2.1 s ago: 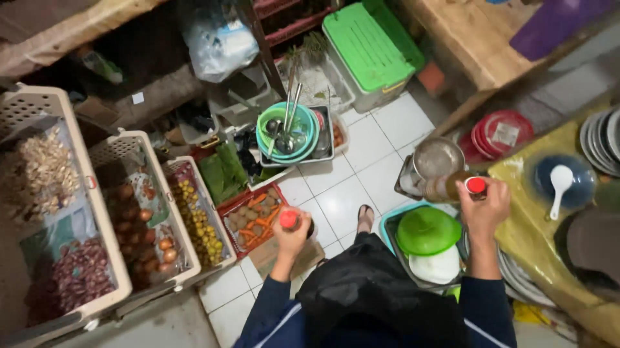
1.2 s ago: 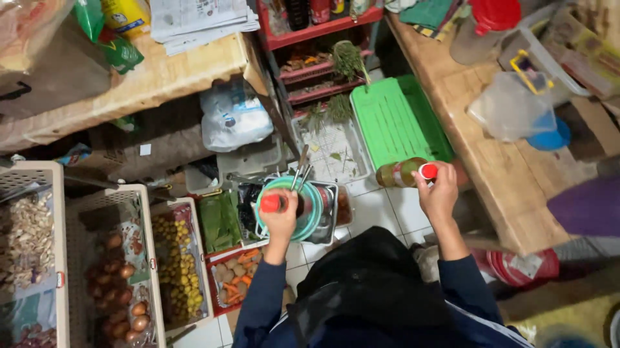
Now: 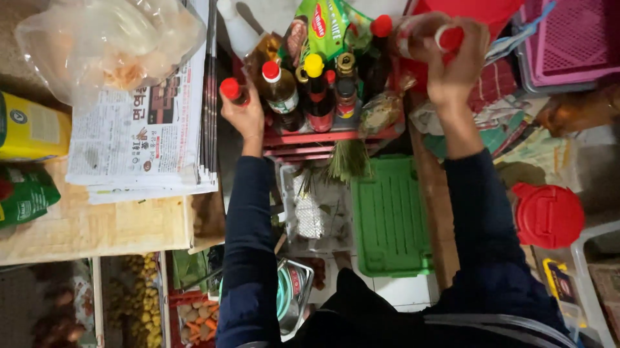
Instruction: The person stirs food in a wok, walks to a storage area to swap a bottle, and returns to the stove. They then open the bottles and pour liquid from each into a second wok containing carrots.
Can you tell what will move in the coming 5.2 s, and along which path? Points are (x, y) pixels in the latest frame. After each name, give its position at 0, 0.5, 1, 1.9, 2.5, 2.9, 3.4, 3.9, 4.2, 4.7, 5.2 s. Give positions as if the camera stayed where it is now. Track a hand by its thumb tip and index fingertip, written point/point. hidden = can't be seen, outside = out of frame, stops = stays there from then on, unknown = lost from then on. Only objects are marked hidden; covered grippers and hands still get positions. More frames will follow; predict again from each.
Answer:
amber liquid bottle with red cap: (424, 37) (392, 22) hidden hidden hidden hidden hidden hidden hidden hidden hidden
left hand: (248, 82)/(240, 86) (254, 96)/(221, 85) (343, 289)/(332, 269) outside outside outside outside outside outside outside outside
right hand: (433, 39)/(458, 23) (407, 12)/(401, 1) (406, 89)/(405, 91) outside outside outside outside outside outside outside outside

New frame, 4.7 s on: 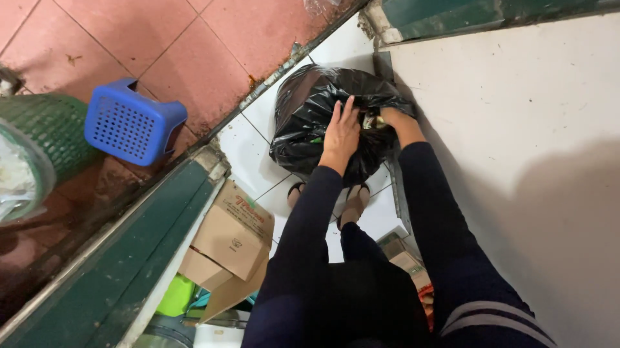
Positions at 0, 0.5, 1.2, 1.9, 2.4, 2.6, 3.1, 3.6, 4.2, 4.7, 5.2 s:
black plastic bag: (329, 121) (331, 116) outside stops
large dark sauce bottle with red label: hidden hidden (372, 155) outside hidden hidden hidden hidden hidden hidden hidden
left hand: (359, 135)/(355, 124) (356, 131)/(355, 119) (310, 217)/(308, 196) outside unknown
right hand: (373, 119)/(377, 114) (375, 123)/(372, 102) (379, 176)/(390, 169) unknown

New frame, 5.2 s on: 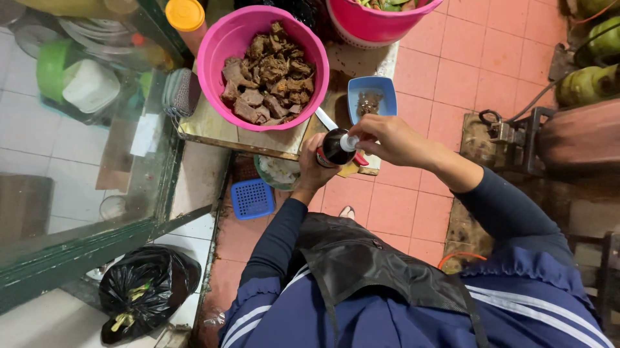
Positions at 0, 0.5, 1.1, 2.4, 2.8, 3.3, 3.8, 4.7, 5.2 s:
left hand: (338, 161)/(320, 135) (340, 158)/(318, 133) (335, 157)/(311, 132) (345, 150)/(317, 134) (347, 153)/(319, 136) (331, 146)/(329, 126) (343, 156)/(341, 126) (347, 153)/(327, 118) (350, 154)/(327, 126)
right hand: (359, 146)/(353, 135) (350, 141)/(350, 132) (342, 138)/(339, 130) (332, 151)/(339, 140) (339, 151)/(347, 143) (342, 150)/(349, 143) (347, 148)/(349, 139) (338, 140)/(339, 131) (345, 144)/(338, 137)

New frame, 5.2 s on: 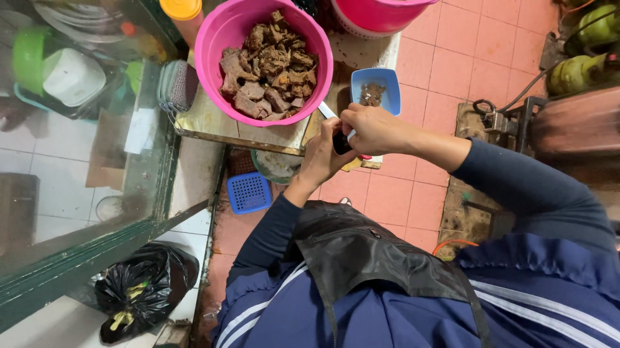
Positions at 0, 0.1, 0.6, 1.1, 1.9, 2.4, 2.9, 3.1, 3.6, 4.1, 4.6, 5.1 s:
large dark sauce bottle with red label: (341, 142) (341, 141) (339, 142) (337, 145) (338, 151) (336, 147) (333, 148) (333, 146) (336, 142) (339, 138) (315, 140) (338, 157)
left hand: (361, 150)/(338, 121) (360, 149)/(338, 121) (357, 150)/(336, 119) (356, 153)/(334, 121) (357, 154)/(334, 127) (351, 149)/(346, 126) (351, 153)/(341, 130) (350, 149)/(343, 129) (349, 142)/(344, 128) (356, 158)/(336, 121) (335, 142)/(307, 122) (354, 161)/(327, 134)
right hand: (357, 140)/(349, 133) (358, 137)/(349, 133) (355, 136)/(349, 130) (360, 142)/(353, 137) (366, 143)/(359, 141) (362, 139)/(361, 132) (359, 140)/(356, 132) (359, 141)/(355, 134) (362, 151)/(358, 150) (388, 127)/(388, 119) (334, 189)/(336, 181) (392, 143)/(397, 136)

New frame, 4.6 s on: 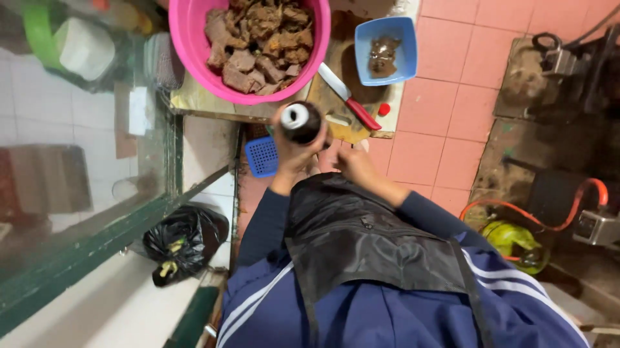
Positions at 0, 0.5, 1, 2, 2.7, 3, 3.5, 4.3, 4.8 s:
large dark sauce bottle with red label: (301, 124) (320, 147) (541, 80) outside outside outside outside outside outside
left hand: (325, 124)/(290, 105) (340, 150)/(306, 123) (554, 102)/(551, 54) outside outside outside outside outside outside
right hand: (333, 167)/(336, 159) (400, 115)/(406, 106) (524, 113)/(564, 60) outside outside outside outside outside outside

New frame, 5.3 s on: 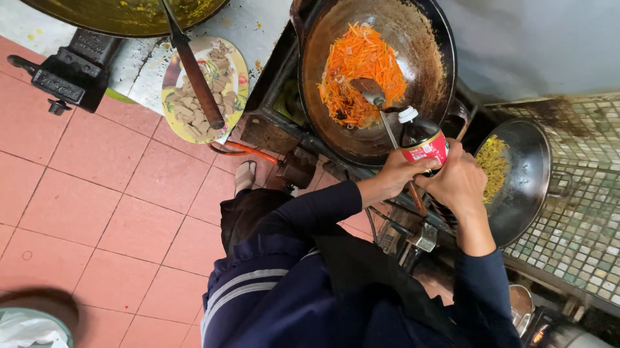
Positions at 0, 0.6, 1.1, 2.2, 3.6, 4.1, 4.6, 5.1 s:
large dark sauce bottle with red label: (423, 142) (420, 143) (445, 141) (222, 154) (231, 215) (226, 237) (211, 231) (151, 191)
metal spatula with wooden handle: (387, 126) (387, 126) (387, 126) (400, 182) (444, 124) (412, 105) (382, 103) (415, 136)
left hand: (435, 163)/(438, 155) (430, 160)/(433, 153) (446, 165)/(427, 134) (259, 193)/(249, 164) (276, 239)/(256, 211) (279, 250)/(249, 221) (265, 247)/(243, 220) (211, 226)/(190, 191)
right hand: (418, 177)/(448, 141) (416, 176)/(447, 143) (417, 159)/(454, 133) (423, 230)/(428, 211) (477, 153)/(472, 149) (449, 135)/(446, 123) (403, 138)/(405, 137) (444, 164)/(445, 156)

